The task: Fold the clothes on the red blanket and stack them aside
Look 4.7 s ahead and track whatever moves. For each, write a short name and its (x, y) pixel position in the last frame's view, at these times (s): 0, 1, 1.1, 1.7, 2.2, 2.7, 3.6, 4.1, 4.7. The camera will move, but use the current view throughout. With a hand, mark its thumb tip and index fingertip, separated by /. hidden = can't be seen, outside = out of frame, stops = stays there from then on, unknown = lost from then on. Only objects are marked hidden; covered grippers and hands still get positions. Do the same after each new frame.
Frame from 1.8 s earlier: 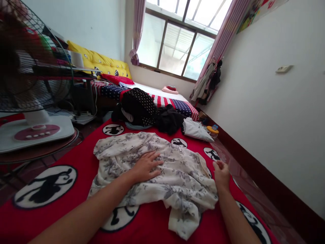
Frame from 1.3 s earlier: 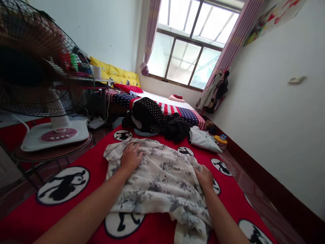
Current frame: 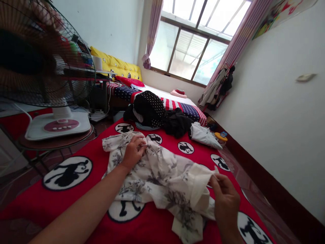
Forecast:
white floral shirt: (162, 178) (154, 178) (158, 181) (168, 173) (167, 175) (167, 173) (167, 174) (164, 170) (165, 170)
left hand: (146, 146)/(146, 146) (141, 171)/(147, 155) (132, 169)/(138, 161) (161, 139)/(165, 132) (159, 170)/(160, 160) (158, 170)/(160, 160) (158, 170)/(160, 160) (143, 147)/(141, 132) (145, 132)/(148, 121)
right hand: (208, 177)/(208, 178) (186, 189)/(185, 195) (198, 189)/(197, 193) (201, 146)/(205, 138) (203, 172)/(204, 165) stops

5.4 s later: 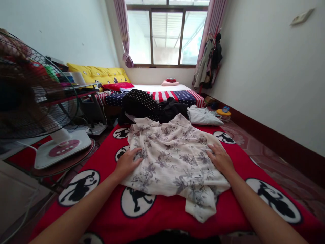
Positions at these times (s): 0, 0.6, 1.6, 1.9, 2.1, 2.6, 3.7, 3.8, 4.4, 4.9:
white floral shirt: (173, 159) (166, 155) (164, 143) (164, 143) (164, 145) (162, 164) (160, 167) (163, 167) (166, 164) (162, 166)
left hand: (141, 158)/(141, 149) (121, 155)/(123, 152) (118, 163)/(124, 158) (111, 162)/(118, 156) (101, 160)/(107, 157) (94, 173)/(102, 176) unknown
right hand: (208, 151)/(208, 145) (210, 163)/(207, 159) (193, 157)/(188, 149) (184, 164)/(177, 157) (179, 159)/(176, 162) (173, 198)/(174, 203) (196, 160)/(196, 159) stops

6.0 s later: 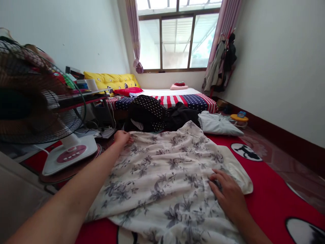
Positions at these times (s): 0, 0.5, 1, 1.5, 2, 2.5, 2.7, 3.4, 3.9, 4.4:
left hand: (132, 135)/(133, 136) (147, 140)/(143, 134) (151, 143)/(151, 140) (161, 145)/(160, 139) (159, 142)/(158, 138) (159, 148)/(161, 141) (161, 149)/(162, 141) (139, 149)/(140, 141) (149, 157)/(149, 147) (130, 148)/(126, 141)
right hand: (212, 182)/(211, 181) (212, 178)/(211, 179) (224, 150)/(225, 151) (234, 148)/(231, 147) (176, 148)/(177, 140) (179, 146)/(179, 141) (169, 151)/(167, 143) (163, 157)/(164, 148) (164, 157)/(164, 148) (171, 149)/(170, 149)

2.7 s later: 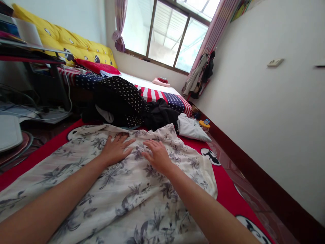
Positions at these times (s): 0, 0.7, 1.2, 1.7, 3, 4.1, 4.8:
white floral shirt: (132, 183) (132, 186) (127, 192) (135, 185) (141, 186) (137, 186) (136, 205)
left hand: (132, 149)/(135, 140) (102, 147)/(104, 136) (116, 160)/(117, 146) (86, 145)/(81, 135) (88, 126)/(91, 126) (71, 172)/(75, 156) outside
right hand: (142, 153)/(142, 143) (135, 161)/(137, 148) (136, 160)/(137, 148) (146, 152)/(145, 151) (143, 153)/(140, 153) (139, 167)/(139, 156) outside

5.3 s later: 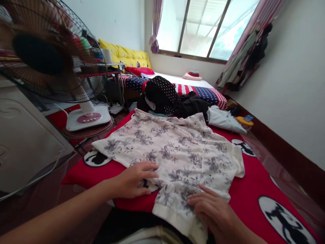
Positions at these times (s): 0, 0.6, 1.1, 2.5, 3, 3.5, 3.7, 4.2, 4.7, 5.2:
white floral shirt: (178, 152) (175, 145) (176, 144) (180, 155) (180, 132) (177, 156) (174, 149) (171, 145) (167, 140) (165, 140)
left hand: (147, 193)/(159, 179) (170, 165)/(170, 171) (168, 157)/(168, 164) (95, 148)/(104, 148) (124, 90)/(127, 91) (97, 160)/(99, 163) (111, 141)/(112, 143) (129, 128)/(130, 126) (189, 144)/(190, 136) (191, 136)/(192, 133)
right hand: (199, 215)/(195, 219) (202, 159)/(195, 157) (187, 169)/(188, 174) unknown

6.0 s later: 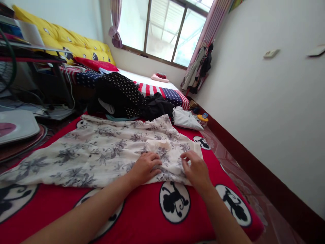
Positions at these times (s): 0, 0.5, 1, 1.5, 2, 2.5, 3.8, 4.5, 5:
white floral shirt: (127, 152) (136, 149) (146, 151) (145, 153) (146, 152) (131, 149) (137, 155) (123, 154) (127, 156)
left hand: (160, 170)/(162, 166) (161, 171)/(161, 155) (130, 174)/(130, 155) (67, 150)/(59, 137) (49, 150)/(59, 149) (152, 162)/(156, 151) (163, 119)/(164, 119) (154, 158)/(158, 156) (142, 148)/(148, 145)
right hand: (185, 160)/(181, 158) (160, 148)/(160, 142) (159, 149)/(161, 142) (159, 149)/(160, 142) (159, 148)/(160, 142) (159, 149)/(161, 142) (160, 150)/(161, 141) (162, 143)/(172, 134) (150, 137)/(161, 128)

